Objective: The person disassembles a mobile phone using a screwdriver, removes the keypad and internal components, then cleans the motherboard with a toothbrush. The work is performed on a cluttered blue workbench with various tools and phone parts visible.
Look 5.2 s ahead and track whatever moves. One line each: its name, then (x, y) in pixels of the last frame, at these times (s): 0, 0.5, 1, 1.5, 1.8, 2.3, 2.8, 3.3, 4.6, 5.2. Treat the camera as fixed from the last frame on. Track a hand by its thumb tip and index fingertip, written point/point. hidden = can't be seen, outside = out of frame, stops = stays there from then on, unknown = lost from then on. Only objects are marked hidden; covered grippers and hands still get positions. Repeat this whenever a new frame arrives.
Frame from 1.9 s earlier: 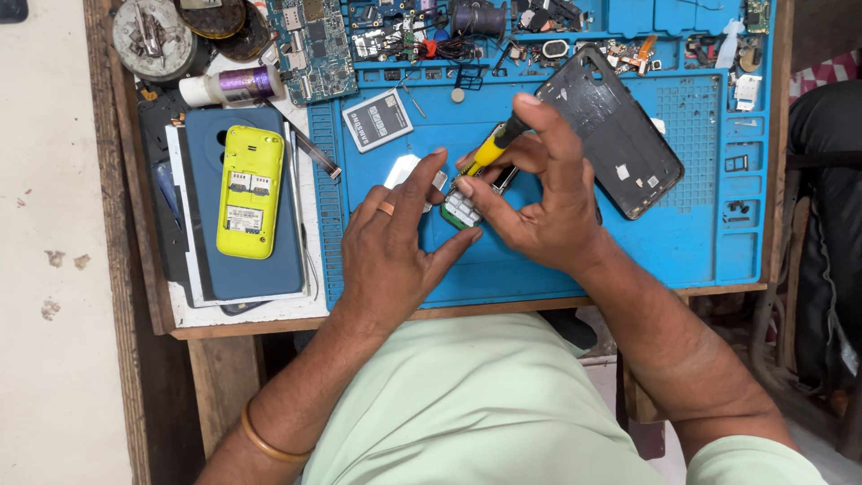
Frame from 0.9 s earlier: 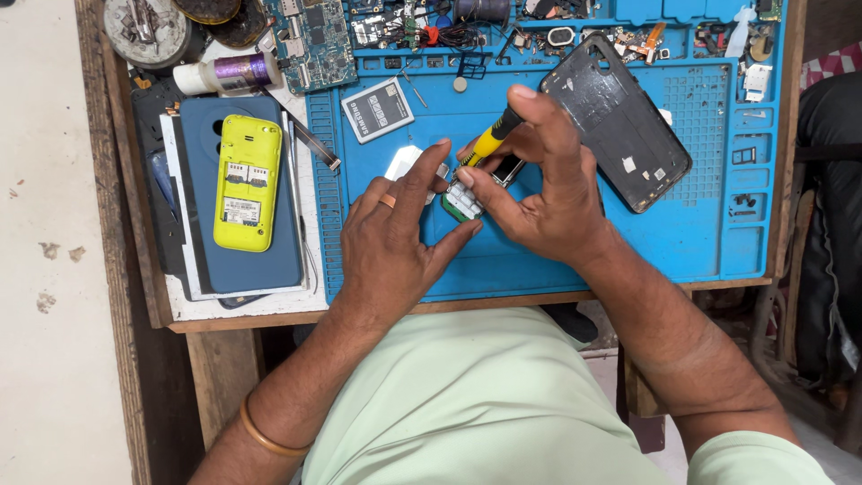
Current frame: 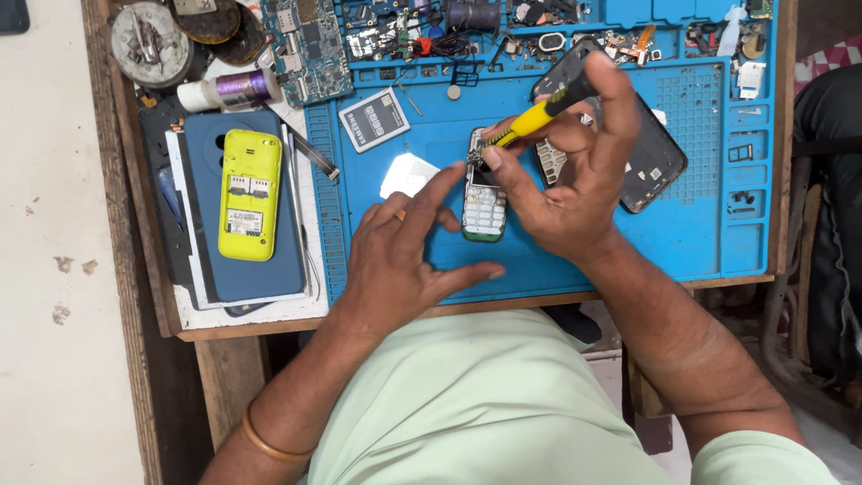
yellow and black screwdriver: (533, 120) (631, 76) (632, 75) (634, 74) (629, 78) (612, 78) (571, 94) (576, 90) (545, 135) (529, 137)
opened keypad phone with green edge: (485, 186) (497, 194) (486, 176) (423, 148) (457, 175) (450, 179) (461, 194) (452, 190) (441, 194) (438, 189)
small white keypad sticker sheet: (409, 178) (409, 178) (409, 178) (409, 178) (409, 178) (409, 178) (415, 237) (404, 232) (336, 172) (336, 172)
left hand: (488, 267)/(462, 171) (490, 189)/(518, 178) (447, 197)/(477, 146) (410, 189)/(390, 166) (447, 227)/(420, 188) (434, 229)/(423, 158) (453, 259)/(442, 169) (421, 251)/(435, 176) (454, 223)/(443, 169) (455, 217)/(438, 167)
right hand: (495, 148)/(599, 64) (573, 99)/(746, 38) (567, 108)/(736, 40) (567, 103)/(739, 31) (562, 106)/(733, 37) (550, 108)/(704, 36) (527, 132)/(650, 30) (528, 132)/(658, 36) (510, 163)/(598, 74) (498, 167)/(573, 82)

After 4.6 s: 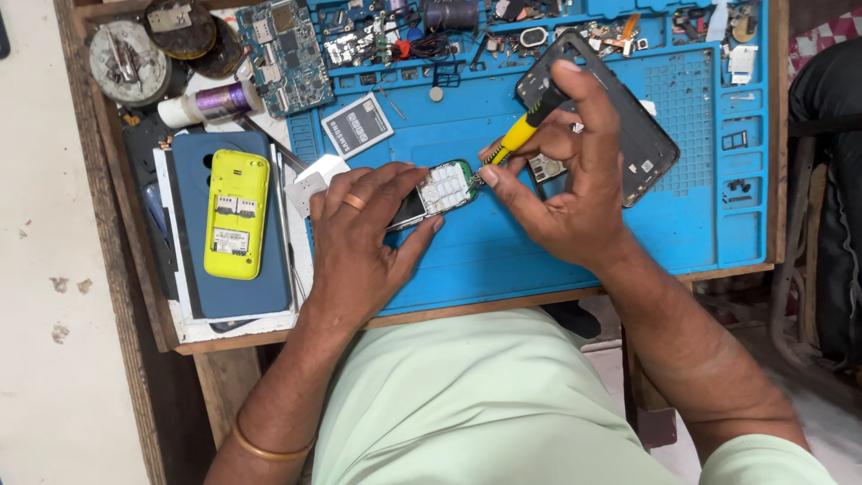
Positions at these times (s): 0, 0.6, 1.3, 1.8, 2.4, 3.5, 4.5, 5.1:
yellow and black screwdriver: (519, 133) (503, 136) (501, 138) (500, 143) (490, 170) (487, 159) (497, 145) (505, 136)
right hand: (489, 163)/(565, 70) (477, 168)/(541, 79) (476, 172)/(532, 79) (478, 174)/(530, 86) (466, 195)/(505, 141) (472, 191)/(499, 124) (465, 188)/(522, 89) (471, 174)/(538, 75)

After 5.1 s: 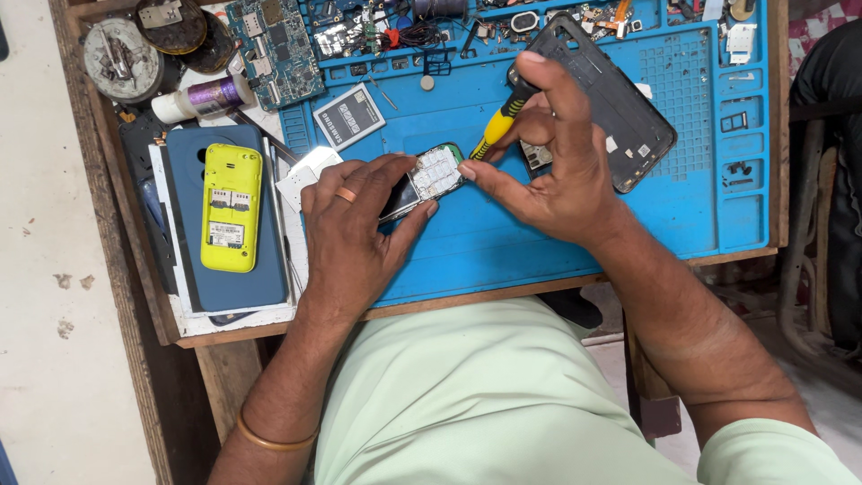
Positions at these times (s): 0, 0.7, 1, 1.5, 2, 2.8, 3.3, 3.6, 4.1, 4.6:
yellow and black screwdriver: (498, 127) (493, 132) (494, 132) (481, 148) (484, 146) (482, 152) (500, 128) (492, 134) (489, 136) (483, 155)
right hand: (466, 167)/(528, 64) (463, 170)/(518, 71) (463, 171)/(518, 73) (463, 182)/(498, 102) (468, 185)/(500, 95) (468, 187)/(501, 114) (473, 164)/(534, 67) (468, 170)/(522, 75) (465, 171)/(517, 74) (466, 188)/(498, 118)

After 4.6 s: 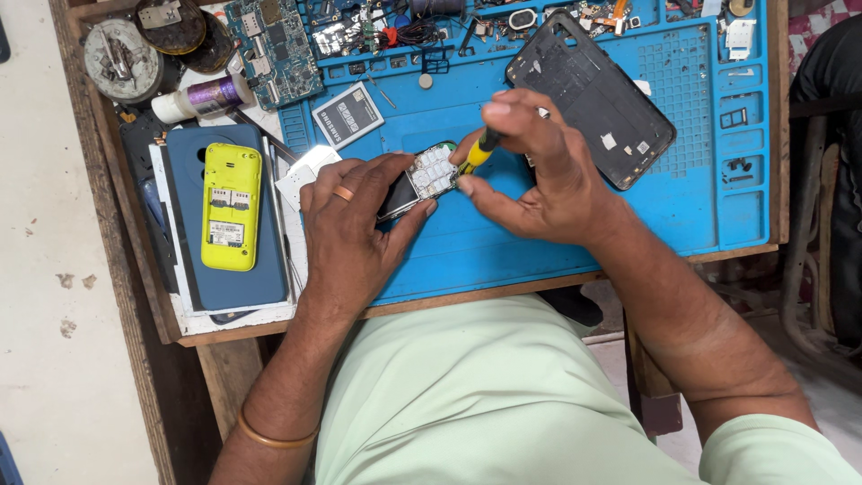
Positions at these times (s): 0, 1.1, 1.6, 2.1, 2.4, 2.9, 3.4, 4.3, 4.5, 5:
yellow and black screwdriver: (480, 152) (470, 157) (495, 128) (479, 139) (479, 138) (475, 116) (501, 114) (491, 119) (488, 111) (488, 103)
right hand: (463, 185)/(493, 115) (466, 181)/(482, 111) (466, 160)/(517, 74) (459, 166)/(497, 98) (459, 164)/(497, 94) (452, 150)/(494, 63) (473, 143)/(534, 60) (470, 145)/(521, 55) (465, 141)/(520, 51) (462, 136)/(520, 44)

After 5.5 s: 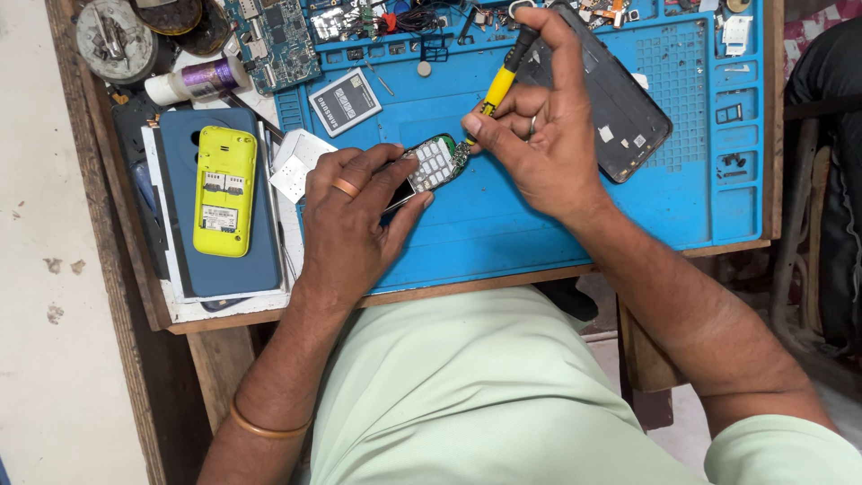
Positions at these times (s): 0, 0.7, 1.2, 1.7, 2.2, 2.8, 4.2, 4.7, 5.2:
yellow and black screwdriver: (500, 86) (499, 90) (491, 93) (490, 114) (462, 154) (479, 128) (489, 115) (496, 89) (495, 101)
right hand: (473, 116)/(530, 22) (472, 120)/(535, 29) (470, 122)/(528, 26) (467, 141)/(520, 56) (449, 163)/(470, 128) (453, 158)/(495, 79) (466, 151)/(522, 59) (461, 129)/(536, 21) (463, 138)/(539, 44)

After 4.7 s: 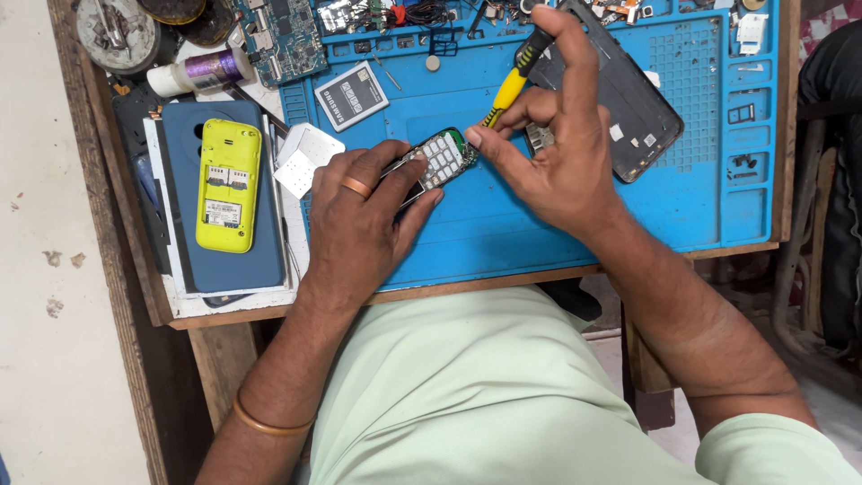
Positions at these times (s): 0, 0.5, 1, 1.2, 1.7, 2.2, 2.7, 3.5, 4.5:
yellow and black screwdriver: (510, 89) (509, 101) (497, 82) (494, 96) (509, 99) (494, 82) (497, 92) (512, 117) (384, 247)
opened keypad phone with green edge: (419, 171) (417, 173) (420, 173) (418, 175) (418, 174) (421, 174) (419, 177) (399, 168) (409, 166)
left hand: (438, 198)/(422, 166) (435, 198)/(418, 166) (436, 199)/(425, 173) (435, 200)/(421, 172) (435, 200)/(418, 171) (436, 199)/(424, 171) (435, 201)/(423, 173) (422, 194)/(388, 130) (418, 194)/(348, 79)
right hand: (473, 129)/(555, 21) (475, 138)/(557, 44) (466, 124)/(535, 13) (468, 137)/(536, 27) (475, 135)/(553, 38) (467, 121)/(526, 8) (467, 132)/(535, 23) (487, 141)/(525, 37) (452, 216)/(468, 145)

